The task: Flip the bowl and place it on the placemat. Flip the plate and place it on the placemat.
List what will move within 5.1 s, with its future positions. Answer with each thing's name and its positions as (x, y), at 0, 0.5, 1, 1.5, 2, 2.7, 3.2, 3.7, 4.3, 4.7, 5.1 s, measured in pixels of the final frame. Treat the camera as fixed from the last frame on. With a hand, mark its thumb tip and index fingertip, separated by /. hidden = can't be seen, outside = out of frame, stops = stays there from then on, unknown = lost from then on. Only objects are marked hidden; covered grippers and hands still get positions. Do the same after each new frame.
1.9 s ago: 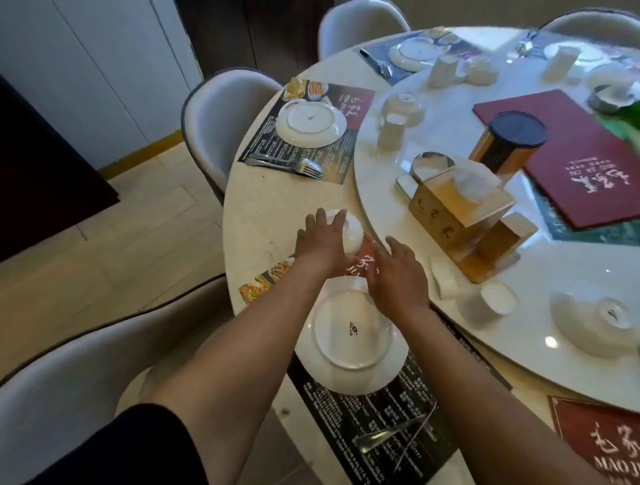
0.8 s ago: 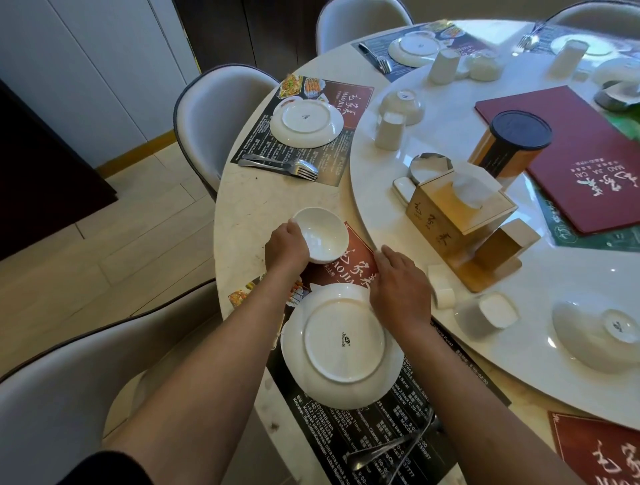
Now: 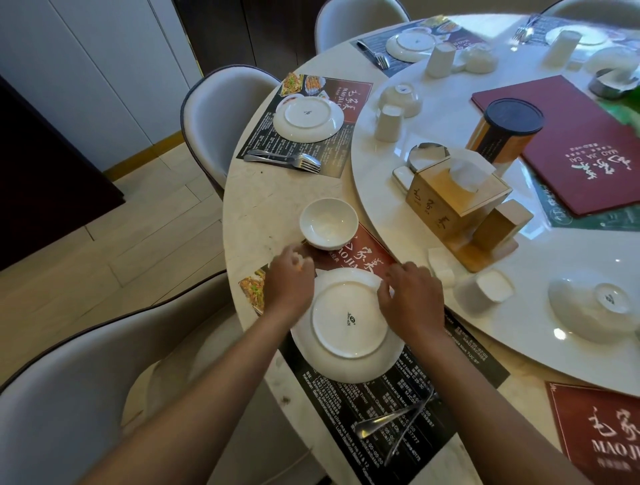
white plate: (348, 324) (349, 325) (339, 336) (311, 335) (310, 342) (311, 339) stops
metal fork: (410, 425) (410, 425) (410, 425) (410, 425) (410, 425) (410, 425) (410, 425) (410, 425) (410, 425) (410, 425) (434, 385)
left hand: (308, 257)/(301, 244) (333, 351)/(322, 306) (308, 379)/(312, 340) (270, 304)/(278, 312) (280, 306)/(278, 302) (265, 348)/(253, 335) (255, 341)/(256, 325) (252, 326)/(255, 301) (261, 321)/(253, 296) (389, 405)/(377, 393) (411, 420)/(405, 413)
right hand: (384, 282)/(388, 275) (375, 313)/(406, 316) (366, 321)/(392, 300) (374, 314)/(360, 324) (366, 356)/(358, 340) (364, 323)/(363, 306) (365, 341)/(372, 311) (363, 354)/(363, 323) (359, 354)/(373, 321) (429, 412)/(452, 379) (471, 448)/(490, 408)

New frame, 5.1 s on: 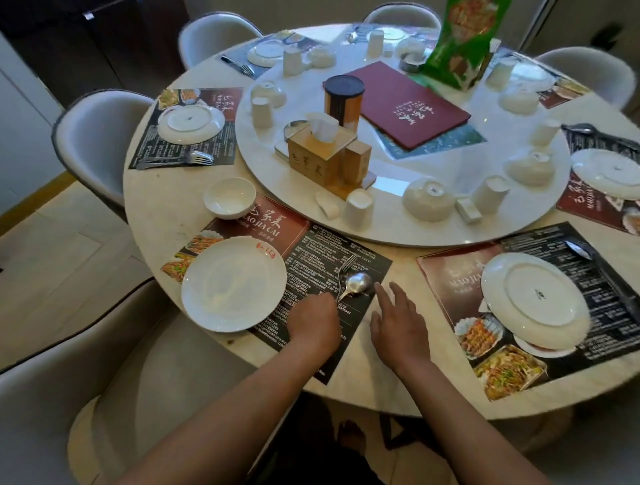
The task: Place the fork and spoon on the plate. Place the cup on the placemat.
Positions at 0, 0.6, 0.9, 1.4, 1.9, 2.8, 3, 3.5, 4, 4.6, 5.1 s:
metal fork: (340, 280) (216, 294) (196, 298) (196, 288) (195, 292) stops
metal spoon: (347, 291) (347, 291) (347, 291) (347, 291) (347, 291) (344, 281) (299, 274) (222, 309) (227, 304) (205, 322) (205, 322)
left hand: (331, 311)/(326, 309) (202, 310)/(212, 315) (185, 308)/(187, 315) (179, 300)/(177, 301) (180, 299)/(173, 291) (333, 291)/(331, 294) (291, 291)/(290, 291) (214, 313)/(218, 310) (215, 308)/(219, 303) (284, 264)/(267, 234) (317, 242)/(301, 217)
right hand: (375, 311)/(380, 281) (293, 302)/(296, 279) (288, 307)/(290, 279) (286, 304)/(290, 278) (285, 304)/(289, 277) (365, 311)/(381, 277) (339, 297)/(350, 265) (291, 318)/(299, 285) (289, 317)/(298, 283) (335, 266)/(332, 231) (357, 215)/(345, 199)

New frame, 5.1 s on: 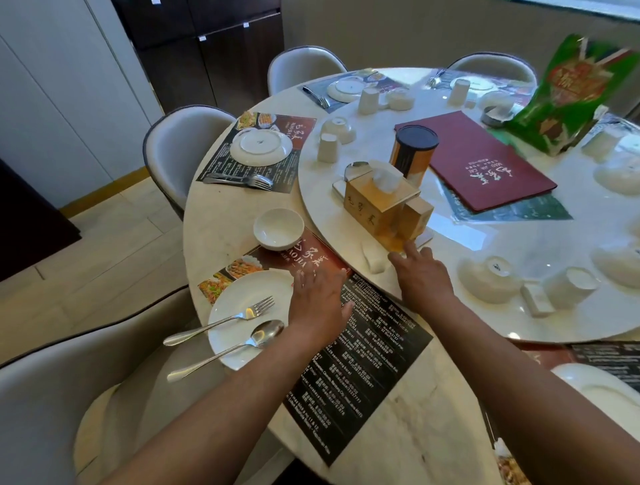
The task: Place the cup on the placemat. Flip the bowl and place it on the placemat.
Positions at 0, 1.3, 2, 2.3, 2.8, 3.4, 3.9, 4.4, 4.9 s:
white chopstick rest: (373, 258) (373, 258) (371, 283) (370, 295) (368, 315) (362, 307) stops
small white bowl: (490, 278) (490, 278) (490, 278) (490, 278) (490, 278) (490, 278) (480, 274) (486, 273) (496, 360)
left hand: (353, 298)/(343, 267) (336, 299)/(346, 278) (372, 263)/(386, 249) (371, 267)/(370, 262) (365, 316)/(372, 305) (378, 294)/(389, 272) (457, 288)/(447, 248) (449, 292)/(446, 254) (456, 331)/(460, 293)
right hand: (403, 277)/(394, 256) (384, 348)/(402, 313) (425, 305)/(419, 296) (432, 313)/(420, 304) (429, 321)/(419, 304) (447, 308)/(442, 290) (494, 306)/(488, 244) (482, 305)/(491, 239) (468, 367)/(532, 353)

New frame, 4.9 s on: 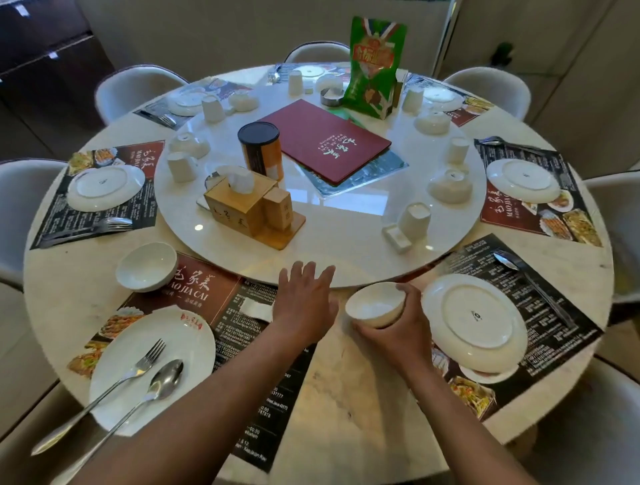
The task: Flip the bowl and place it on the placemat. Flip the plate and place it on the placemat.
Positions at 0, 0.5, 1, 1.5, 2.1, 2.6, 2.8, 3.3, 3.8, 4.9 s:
white plate: (474, 321) (474, 321) (474, 321) (474, 321) (474, 321) (483, 322) (480, 321) (485, 324) (525, 315) (487, 350)
left hand: (337, 294)/(331, 260) (339, 309)/(335, 274) (340, 321)/(335, 287) (342, 331)/(338, 295) (459, 375)/(454, 329) (497, 362)/(460, 315) (500, 371)/(460, 316) (499, 378)/(467, 321) (508, 327)/(489, 323) (452, 350)/(422, 358)
right hand: (352, 321)/(395, 286) (352, 327)/(407, 288) (358, 338)/(410, 297) (367, 334)/(422, 295) (481, 370)/(500, 337) (530, 337)/(530, 325) (523, 321)/(528, 327) (521, 323)/(523, 322) (570, 275)/(546, 295) (527, 330)/(520, 324)

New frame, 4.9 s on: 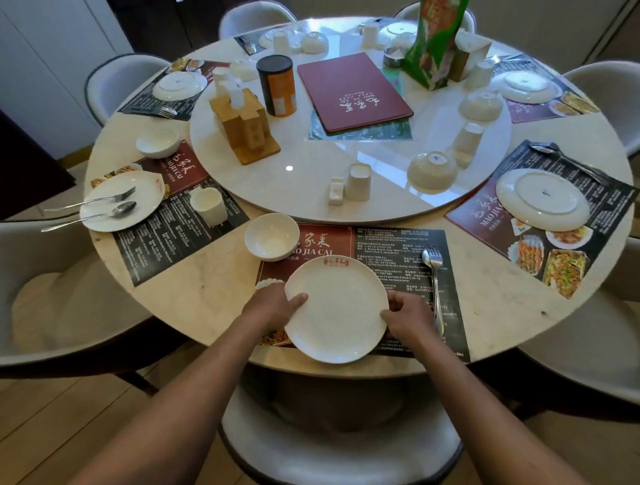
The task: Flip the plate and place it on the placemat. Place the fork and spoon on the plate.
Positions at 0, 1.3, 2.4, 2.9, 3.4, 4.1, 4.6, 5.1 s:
metal fork: (437, 287) (437, 287) (443, 271) (411, 282) (330, 326) (320, 337) (331, 349) (331, 349)
left hand: (307, 291)/(291, 291) (303, 293)/(280, 277) (437, 287)/(431, 294) (403, 291)/(397, 288) (323, 339)/(315, 329) (310, 352)/(304, 339) (344, 339)/(324, 321) (455, 281)/(437, 276)
right hand: (385, 313)/(376, 301) (381, 306)/(389, 286) (468, 284)/(457, 275) (434, 296)/(426, 269) (387, 324)/(387, 284) (384, 324)/(386, 285) (398, 318)/(397, 282) (462, 282)/(455, 252)

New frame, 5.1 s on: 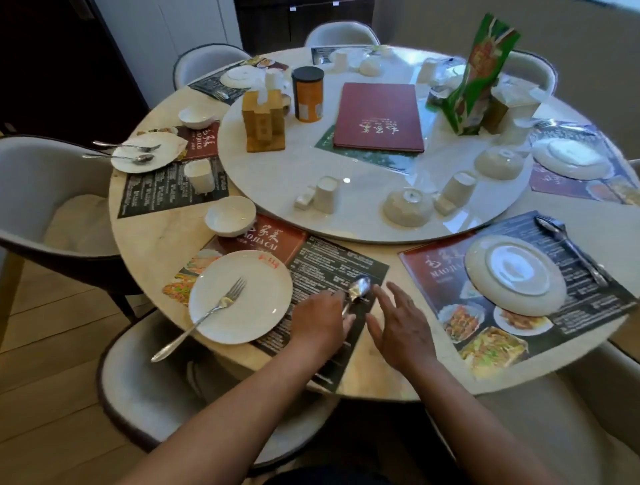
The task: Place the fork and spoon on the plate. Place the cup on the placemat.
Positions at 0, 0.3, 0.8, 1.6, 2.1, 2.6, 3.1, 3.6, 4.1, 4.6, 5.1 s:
metal spoon: (351, 298) (354, 296) (270, 301) (238, 311) (239, 313) hidden hidden hidden hidden hidden hidden
white chopstick rest: (305, 197) (305, 197) (305, 197) (305, 197) (305, 197) (305, 197) (309, 191) (300, 199) (315, 256) (316, 261) (310, 257)
left hand: (355, 310)/(343, 300) (346, 302)/(345, 304) (261, 307)/(262, 299) (227, 318)/(229, 317) (232, 318)/(230, 310) (280, 253)/(269, 245) (310, 197)/(298, 188) (301, 204)/(290, 196) (296, 249)/(311, 241) (297, 257)/(314, 247) (301, 217)/(302, 199)
right hand: (367, 315)/(377, 285) (382, 313)/(386, 284) (308, 323)/(316, 284) (297, 327)/(308, 291) (296, 328)/(308, 292) (311, 278)/(325, 246) (336, 224)/(347, 203) (338, 225)/(349, 209) (340, 282)/(349, 259) (346, 272)/(352, 260) (318, 203)/(336, 174)

